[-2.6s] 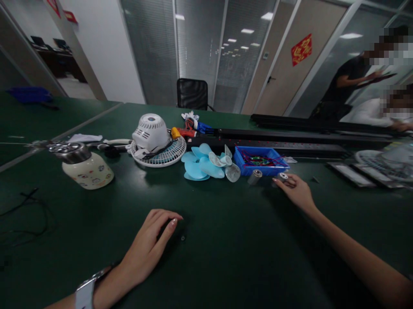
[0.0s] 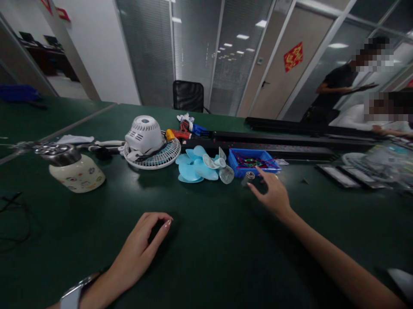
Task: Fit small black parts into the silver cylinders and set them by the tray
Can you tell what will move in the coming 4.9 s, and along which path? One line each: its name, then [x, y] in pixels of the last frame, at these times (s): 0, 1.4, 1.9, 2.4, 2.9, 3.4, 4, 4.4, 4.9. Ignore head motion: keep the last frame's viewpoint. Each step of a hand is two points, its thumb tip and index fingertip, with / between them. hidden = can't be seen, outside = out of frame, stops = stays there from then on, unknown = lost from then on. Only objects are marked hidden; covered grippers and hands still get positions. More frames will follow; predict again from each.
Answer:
silver metal cylinder: [248, 179] [207, 229] [253, 180] stops
left hand: [169, 226]/[172, 221] [171, 234]/[172, 223] [169, 227]/[172, 213] [162, 220]/[168, 215] [156, 218]/[163, 217] [157, 219]/[164, 217] [160, 221]/[166, 218] stops
right hand: [254, 183]/[260, 167] [201, 245]/[203, 216] [247, 183]/[251, 174] [243, 184]/[251, 168] [173, 239]/[173, 231] [221, 193]/[218, 190] [259, 170]/[256, 170] [259, 171]/[256, 171] [258, 176]/[256, 172]

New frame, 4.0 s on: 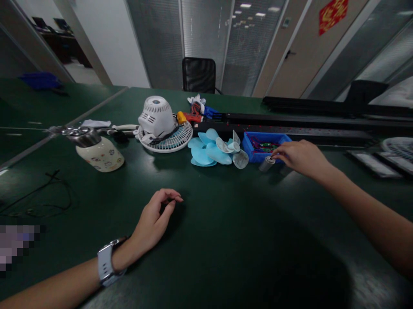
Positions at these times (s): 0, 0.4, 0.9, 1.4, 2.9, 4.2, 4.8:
silver metal cylinder: [286, 170] [286, 170] [289, 168] [291, 166] [210, 227] [294, 166] [294, 166]
left hand: [174, 200]/[180, 197] [175, 200]/[180, 198] [175, 200]/[180, 198] [175, 200]/[180, 198] [180, 214]/[175, 217] [171, 194]/[177, 200] [174, 196]/[179, 202]
right hand: [276, 155]/[273, 155] [277, 156]/[273, 155] [275, 161]/[272, 157] [285, 168]/[292, 162] [204, 244]/[199, 223] [193, 237]/[188, 217] [305, 158]/[303, 155]

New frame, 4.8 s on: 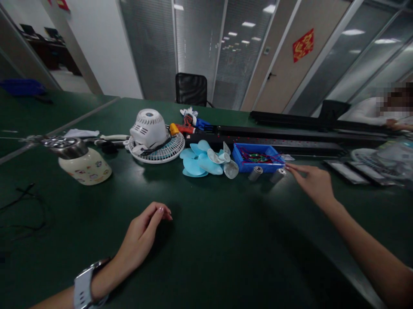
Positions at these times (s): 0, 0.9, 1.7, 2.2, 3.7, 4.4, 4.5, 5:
silver metal cylinder: [256, 174] [259, 173] [187, 244] [254, 183] [263, 175] stops
silver metal cylinder: [278, 176] [278, 176] [278, 176] [278, 176] [278, 176] [278, 176] [281, 175] [202, 234]
left hand: [166, 209]/[170, 216] [168, 210]/[170, 214] [180, 244]/[183, 240] [182, 243]/[183, 209] [163, 209]/[165, 208] [164, 210]/[165, 209] [164, 211]/[165, 209] [183, 243]/[192, 226]
right hand: [289, 168]/[287, 165] [253, 175]/[259, 162] [182, 264]/[184, 215] [248, 189]/[254, 170] [270, 168]/[267, 167] unknown

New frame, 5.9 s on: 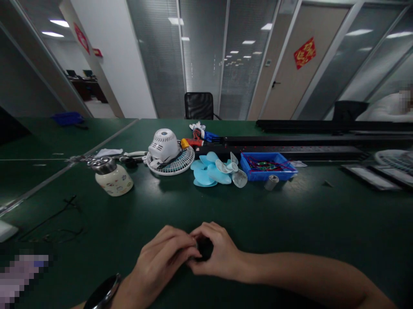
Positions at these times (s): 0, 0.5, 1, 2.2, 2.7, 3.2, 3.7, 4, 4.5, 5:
silver metal cylinder: [272, 183] [272, 183] [272, 183] [272, 183] [272, 183] [272, 183] [272, 186] [246, 217] [219, 242] [220, 242]
silver metal cylinder: [197, 246] [244, 224] [290, 183] stops
left hand: [190, 253]/[195, 248] [192, 248]/[191, 224] [185, 232]/[185, 216] [177, 215]/[178, 218] [177, 215]/[179, 218] [177, 216]/[178, 217] [179, 217]/[180, 218] [195, 231]/[196, 220] [217, 239]/[221, 237] [196, 256]/[194, 231]
right hand: [189, 266]/[188, 241] [245, 231]/[242, 216] [285, 186]/[300, 175] [295, 180]/[296, 179] [293, 178]/[294, 179] [290, 180]/[297, 173] [266, 189]/[274, 188] [241, 222]/[247, 216] [209, 245]/[220, 238] [212, 249]/[224, 242]

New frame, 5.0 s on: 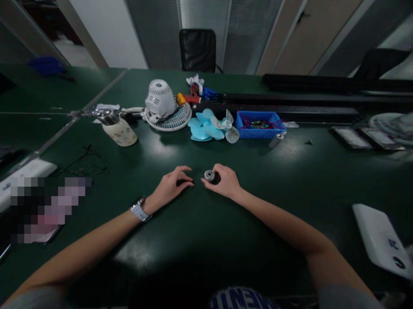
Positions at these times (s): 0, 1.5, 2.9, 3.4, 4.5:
silver metal cylinder: [210, 176] [255, 141] stops
silver metal cylinder: [277, 140] [277, 140] [278, 138] [222, 178] [250, 165]
left hand: [193, 183]/[191, 169] [182, 168]/[185, 170] [184, 169]/[186, 172] [193, 188]/[195, 180] [182, 174]/[186, 170]
right hand: [204, 180]/[213, 177] [244, 143]/[242, 141] [270, 139]/[288, 129] [220, 186]/[223, 164] [244, 169]/[249, 154]

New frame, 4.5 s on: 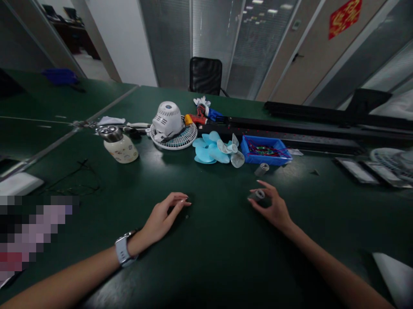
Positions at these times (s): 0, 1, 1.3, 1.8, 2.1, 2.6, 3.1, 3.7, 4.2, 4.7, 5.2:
silver metal cylinder: [261, 170] [261, 170] [261, 170] [261, 170] [261, 170] [261, 170] [261, 170] [261, 170] [262, 169] [211, 217] [204, 222]
silver metal cylinder: [257, 197] [281, 171] stops
left hand: [183, 203]/[187, 197] [177, 194]/[178, 189] [177, 194]/[177, 189] [177, 194]/[177, 190] [178, 195]/[178, 191] [179, 195]/[178, 191] [179, 195]/[178, 191] [180, 196]/[178, 192] [180, 196]/[180, 193] [193, 223]/[194, 211] [201, 223]/[197, 204]
right hand: [251, 200]/[256, 182] [286, 166]/[285, 165] [284, 169]/[292, 162] [185, 221]/[175, 221] [247, 189]/[237, 186] [287, 167]/[284, 162] [285, 167]/[281, 163] [260, 174]/[267, 162] [259, 170]/[263, 163] [213, 224]/[210, 211] [200, 233]/[198, 207]

